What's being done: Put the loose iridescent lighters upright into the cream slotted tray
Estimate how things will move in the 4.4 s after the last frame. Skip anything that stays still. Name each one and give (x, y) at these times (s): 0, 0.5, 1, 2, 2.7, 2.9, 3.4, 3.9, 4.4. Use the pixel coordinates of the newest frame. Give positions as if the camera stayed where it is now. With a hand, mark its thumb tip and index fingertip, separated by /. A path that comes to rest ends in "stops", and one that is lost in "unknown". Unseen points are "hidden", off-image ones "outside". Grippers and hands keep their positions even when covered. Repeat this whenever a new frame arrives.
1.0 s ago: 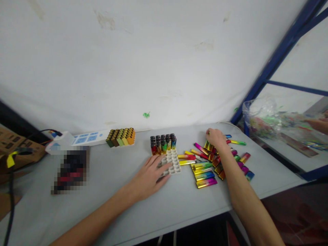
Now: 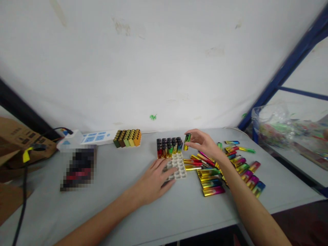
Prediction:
green-gold iridescent lighter: (187, 141) (181, 146) (175, 150) stops
pink-gold iridescent lighter: (206, 153) (206, 153) (206, 153) (206, 153) (202, 147) (195, 146) (190, 153) (185, 153) (181, 151)
right hand: (187, 144)/(185, 135) (180, 147)/(179, 138) (175, 154)/(175, 151) (210, 143)/(213, 143) (194, 139)/(192, 141) (191, 139)/(186, 139) (186, 146)/(185, 144) (182, 147)/(179, 145) (180, 148)/(185, 145)

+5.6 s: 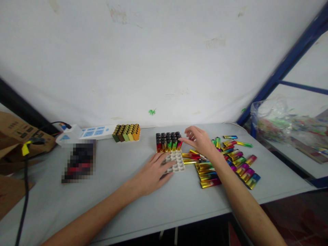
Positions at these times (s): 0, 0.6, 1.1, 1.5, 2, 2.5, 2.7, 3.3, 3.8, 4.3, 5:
green-gold iridescent lighter: hidden (206, 143) (198, 136) (190, 138) (182, 143) (180, 145) stops
red-gold iridescent lighter: (191, 156) (191, 156) (191, 156) (191, 156) (191, 156) (191, 156) (191, 156) (191, 145) (190, 140) (187, 142) (184, 146)
right hand: (181, 139)/(185, 135) (205, 141)/(207, 139) (197, 139)/(195, 136) (189, 141)/(188, 135) (181, 146)/(181, 141) (179, 149)/(182, 146) (180, 150)/(183, 149) (189, 146)/(190, 146) (191, 141)/(185, 133) (184, 144)/(181, 137) (180, 152)/(178, 150)

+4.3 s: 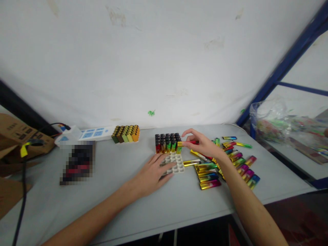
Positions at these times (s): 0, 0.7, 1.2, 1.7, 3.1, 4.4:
red-gold iridescent lighter: (187, 143) (183, 147) (177, 143) (174, 146) stops
right hand: (183, 145)/(180, 138) (179, 153)/(178, 151) (173, 148)/(176, 138) (171, 150)/(172, 145) (204, 132)/(207, 128) (205, 136)/(206, 138)

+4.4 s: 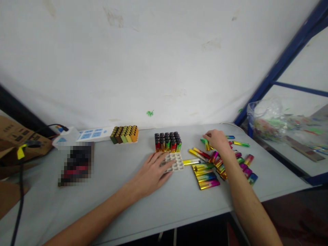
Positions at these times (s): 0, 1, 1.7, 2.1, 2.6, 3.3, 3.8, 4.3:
green-gold iridescent lighter: (212, 143) (174, 148) (169, 147) stops
green-gold iridescent lighter: (207, 144) (207, 144) (207, 144) (207, 144) (207, 144) (202, 136) (180, 143) (162, 147)
right hand: (204, 136)/(205, 137) (176, 149)/(172, 143) (169, 148)/(167, 144) (168, 148)/(167, 145) (171, 144)/(169, 141) (198, 139)/(197, 138) (180, 141)/(180, 136) (162, 150)/(158, 146)

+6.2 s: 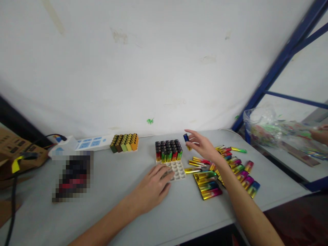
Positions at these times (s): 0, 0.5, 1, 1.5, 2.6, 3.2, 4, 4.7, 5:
blue-gold iridescent lighter: (187, 141) (173, 148) (166, 154) (155, 157) (159, 156) (160, 152) stops
green-gold iridescent lighter: (239, 150) (239, 150) (239, 150) (239, 150) (239, 150) (241, 149) (216, 133) (179, 150) (179, 151)
left hand: (169, 184)/(176, 175) (171, 185)/(176, 176) (174, 189)/(178, 181) (175, 192)/(178, 180) (171, 185)/(178, 179) (163, 177)/(177, 171) (169, 177)/(174, 168) (169, 184)/(175, 173) (169, 184)/(175, 173)
right hand: (187, 143)/(184, 132) (172, 149)/(170, 139) (162, 158)/(169, 153) (160, 155)/(156, 148) (164, 153)/(160, 144) (235, 146)/(232, 142) (214, 136)/(214, 130) (180, 151)/(176, 146) (180, 152)/(179, 150)

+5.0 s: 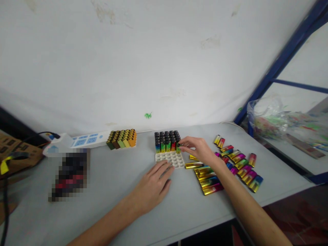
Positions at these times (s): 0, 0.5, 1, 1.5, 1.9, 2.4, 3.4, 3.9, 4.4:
red-gold iridescent lighter: (203, 156) (203, 156) (198, 146) (184, 148) (184, 148) (191, 139) (175, 148) stops
right hand: (180, 148)/(179, 145) (198, 139)/(197, 133) (198, 144)/(197, 146) (182, 154)/(187, 151) (185, 151)/(185, 147) (192, 140)/(191, 140) (175, 147)/(174, 143) stops

